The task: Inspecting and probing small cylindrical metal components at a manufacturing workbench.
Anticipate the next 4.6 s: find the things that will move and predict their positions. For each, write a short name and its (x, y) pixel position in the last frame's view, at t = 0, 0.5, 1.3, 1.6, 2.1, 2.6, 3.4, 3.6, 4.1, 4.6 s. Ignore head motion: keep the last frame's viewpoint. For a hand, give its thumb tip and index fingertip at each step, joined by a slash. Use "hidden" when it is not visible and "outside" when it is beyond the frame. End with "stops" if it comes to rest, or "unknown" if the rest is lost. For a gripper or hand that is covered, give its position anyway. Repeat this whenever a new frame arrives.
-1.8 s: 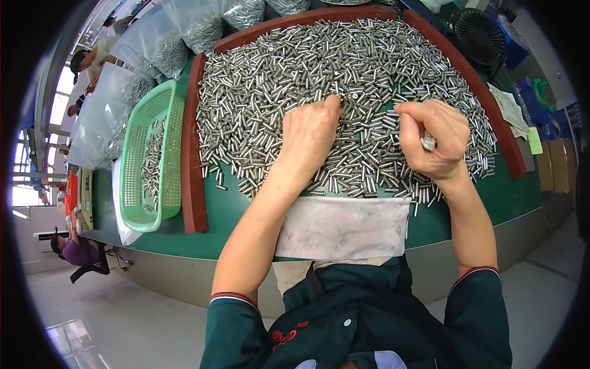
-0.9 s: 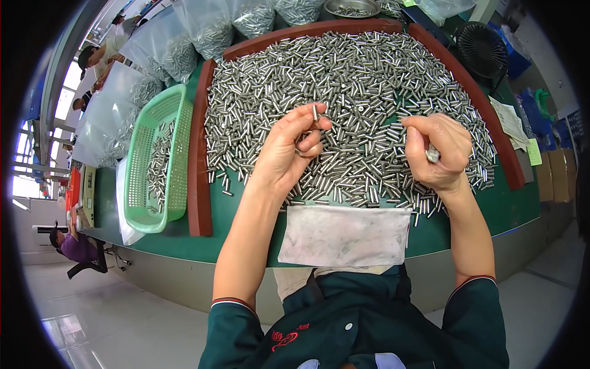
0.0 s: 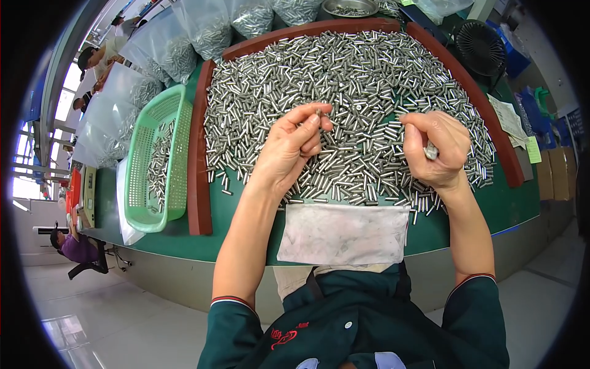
flat metal scraper tool: (431, 150) (375, 182) (329, 212) (329, 212) (328, 214) (325, 213) stops
small metal cylinder: (319, 113) (312, 212) (316, 218) (316, 218) (316, 217) (317, 218) hidden hidden hidden hidden
left hand: (313, 113)/(325, 106) (303, 215)/(298, 215) (311, 222)/(307, 222) (311, 222)/(307, 222) (311, 222)/(306, 222) (312, 222)/(307, 222) (206, 191)/(221, 190) (111, 178)/(119, 172) (248, 149)/(245, 146) (261, 126)/(261, 118)
right hand: (408, 124)/(405, 120) (454, 116)/(446, 175) (370, 147)/(361, 193) (369, 146)/(359, 193) (368, 149)/(358, 194) (344, 177)/(341, 215) (356, 154)/(350, 196) (355, 154)/(351, 197) (354, 156)/(352, 200) (354, 159)/(352, 201)

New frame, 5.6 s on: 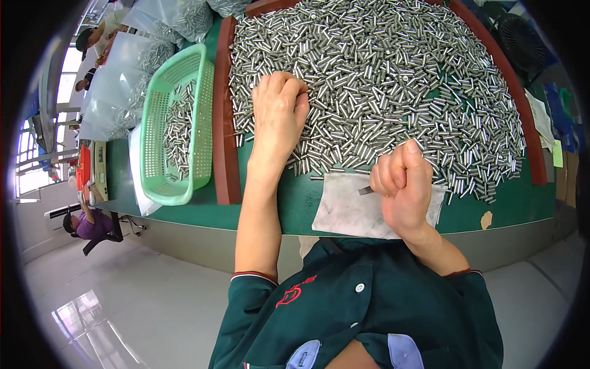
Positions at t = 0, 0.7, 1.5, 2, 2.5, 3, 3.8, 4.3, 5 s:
small metal cylinder: hidden (313, 105) (312, 105) (306, 100) (309, 104) (339, 157) (349, 190) stops
left hand: (298, 97)/(300, 90) (299, 97)/(317, 99) (306, 108)/(302, 103) (298, 102)/(310, 95) (301, 104)/(311, 96) (329, 154)/(334, 149) (343, 196)/(338, 197) stops

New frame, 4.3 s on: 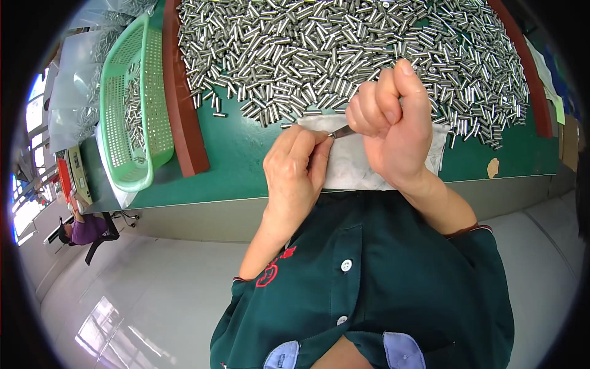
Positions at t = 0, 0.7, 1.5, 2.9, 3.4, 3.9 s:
small metal cylinder: (331, 135) (332, 135) (305, 141) hidden hidden hidden
left hand: (324, 143)/(317, 144) (323, 145)/(319, 146) (298, 138)/(308, 134) (263, 129)/(278, 121) (252, 126)/(275, 115) (280, 127)/(279, 119)

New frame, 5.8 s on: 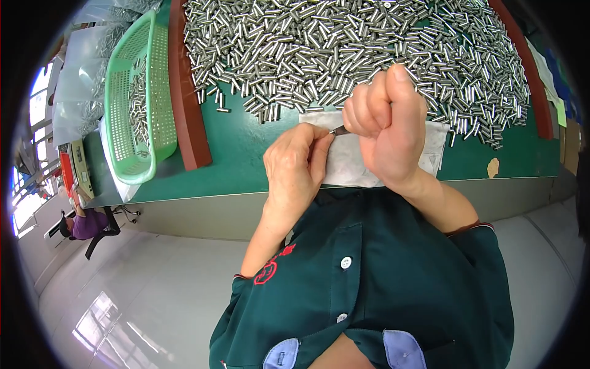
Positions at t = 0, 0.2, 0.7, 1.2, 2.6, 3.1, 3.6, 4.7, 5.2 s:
small metal cylinder: (331, 132) (332, 131) (308, 127) (300, 124) hidden hidden hidden hidden hidden
left hand: (325, 138)/(317, 142) (325, 136)/(318, 140) (302, 127)/(307, 125) (289, 119)/(307, 107) (276, 123)/(278, 121) (272, 121)/(286, 110) (275, 124)/(264, 125) (243, 121)/(261, 124) (286, 114)/(273, 120)
right hand: (396, 67)/(385, 121) (371, 86)/(367, 133) (386, 68)/(379, 121) (384, 66)/(383, 120) unknown

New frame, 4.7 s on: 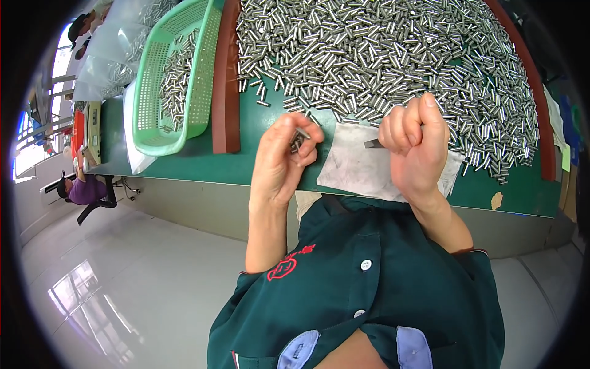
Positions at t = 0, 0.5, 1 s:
left hand: (284, 119)/(301, 126) (321, 122)/(309, 125) (306, 127)/(313, 125)

